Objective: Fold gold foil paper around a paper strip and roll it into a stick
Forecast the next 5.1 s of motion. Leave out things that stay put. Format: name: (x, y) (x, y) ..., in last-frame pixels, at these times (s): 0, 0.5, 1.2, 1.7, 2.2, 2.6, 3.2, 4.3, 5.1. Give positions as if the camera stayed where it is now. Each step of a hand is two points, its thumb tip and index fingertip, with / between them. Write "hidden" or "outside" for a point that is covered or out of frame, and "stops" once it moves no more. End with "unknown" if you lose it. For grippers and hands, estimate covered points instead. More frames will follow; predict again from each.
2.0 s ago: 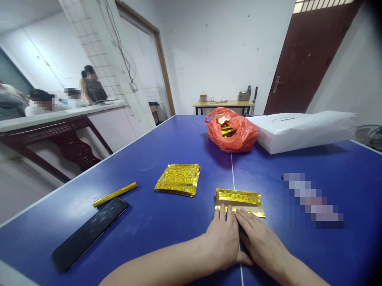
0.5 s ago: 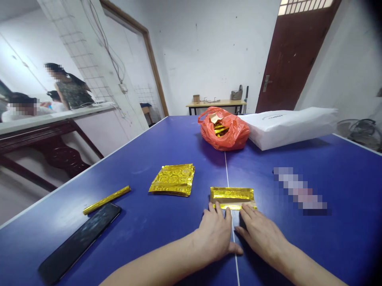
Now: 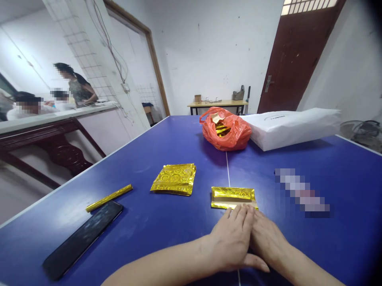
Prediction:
left hand: (271, 269)/(253, 207) (255, 262)/(239, 210) (245, 250)/(233, 211) (243, 253)/(227, 215) (244, 250)/(231, 214) (244, 252)/(231, 211) (238, 243)/(223, 215) (238, 243)/(225, 218) (240, 243)/(228, 218)
right hand: (242, 227)/(232, 212) (241, 225)/(239, 212) (238, 232)/(224, 210) (244, 230)/(241, 219) (241, 231)/(232, 211) (240, 234)/(230, 212) (248, 225)/(248, 214) (249, 223)/(248, 216) (246, 222)/(242, 215)

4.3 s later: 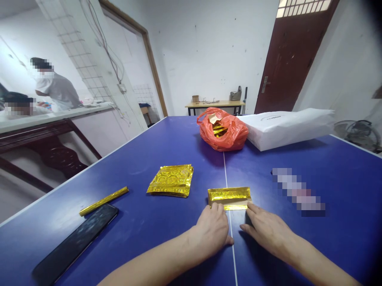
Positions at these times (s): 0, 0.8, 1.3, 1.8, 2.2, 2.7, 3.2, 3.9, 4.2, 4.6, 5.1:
left hand: (235, 244)/(222, 219) (237, 244)/(225, 219) (240, 242)/(231, 212) (238, 241)/(224, 216) (239, 236)/(225, 210) (253, 257)/(243, 209) (229, 230)/(214, 219) (240, 250)/(229, 217) (228, 234)/(213, 222) (240, 237)/(231, 214) (237, 236)/(227, 217)
right hand: (245, 224)/(245, 217) (243, 223)/(239, 215) (239, 222)/(230, 209) (241, 219)/(241, 216) (242, 219)/(242, 216) (242, 220)/(238, 214) (242, 220)/(242, 218) (242, 221)/(242, 217) (242, 221)/(242, 217) (243, 221)/(242, 218) (243, 215)/(245, 213)

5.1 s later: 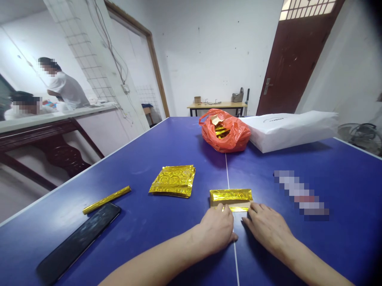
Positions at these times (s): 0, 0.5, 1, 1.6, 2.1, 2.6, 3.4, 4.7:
left hand: (239, 239)/(229, 219) (240, 236)/(235, 213) (238, 241)/(229, 218) (238, 237)/(231, 213) (238, 241)/(228, 217) (238, 239)/(229, 215) (230, 225)/(230, 219) (225, 211)/(226, 212)
right hand: (246, 217)/(248, 215) (238, 227)/(228, 211) (249, 218)/(251, 218) (241, 232)/(231, 213) (251, 220)/(252, 217) (236, 234)/(230, 211) (241, 231)/(236, 213) (250, 210)/(245, 214)

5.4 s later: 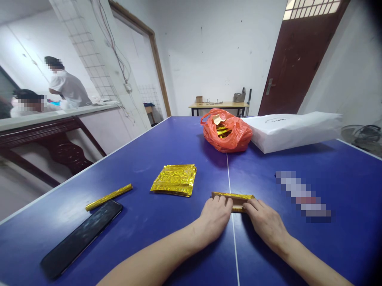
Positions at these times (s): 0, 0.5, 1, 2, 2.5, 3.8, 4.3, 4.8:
left hand: (226, 208)/(229, 203) (225, 208)/(228, 205) (225, 208)/(227, 208) (233, 231)/(232, 220) (233, 232)/(228, 224) (230, 226)/(230, 225) (227, 234)/(227, 234) (230, 231)/(232, 226)
right hand: (252, 209)/(245, 209) (250, 208)/(245, 211) (251, 209)/(247, 214) (245, 220)/(238, 221) (249, 218)/(244, 222) (243, 218)/(238, 220) (245, 219)/(244, 207) (243, 234)/(229, 219)

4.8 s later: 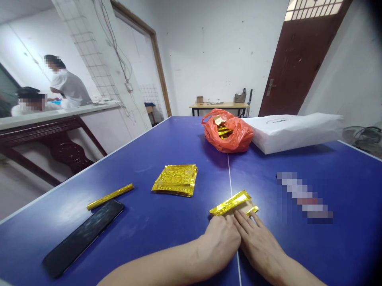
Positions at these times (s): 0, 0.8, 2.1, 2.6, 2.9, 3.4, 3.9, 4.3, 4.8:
gold foil sheet with brown paper backing: (233, 209) (233, 209) (228, 205) (226, 206) (218, 209) stops
left hand: (231, 231)/(233, 226) (230, 237)/(228, 237) (229, 215)/(230, 218) (231, 219)/(228, 218) (232, 220)/(229, 217) (232, 225)/(231, 227) (232, 233)/(234, 230) (231, 229)/(233, 227) (228, 225)/(233, 222)
right hand: (244, 234)/(231, 219) (240, 230)/(245, 209) (247, 219)/(246, 225) (241, 230)/(243, 229) (243, 227)/(243, 225) (252, 224)/(247, 230) (261, 228)/(252, 231) (257, 228)/(252, 231) (247, 222)/(244, 223)

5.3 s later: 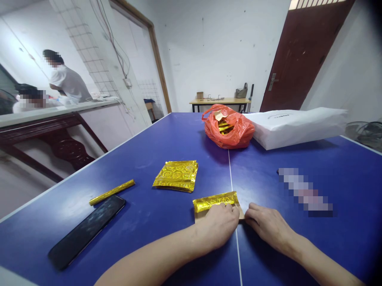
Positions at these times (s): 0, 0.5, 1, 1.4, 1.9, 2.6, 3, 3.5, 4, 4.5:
left hand: (229, 221)/(233, 219) (231, 219)/(234, 218) (231, 218)/(234, 217) (229, 220)/(232, 217) (230, 224)/(232, 221) (229, 227)/(234, 217) (231, 226)/(240, 212) (240, 233)/(241, 214) (239, 232)/(244, 212) (239, 235)/(238, 219)
right hand: (251, 217)/(248, 224) (245, 213)/(241, 216) (243, 215)/(242, 218) (247, 217)/(246, 222) (252, 209)/(250, 215) (249, 210)/(241, 206) (246, 211)/(240, 207) (248, 208)/(240, 205) stops

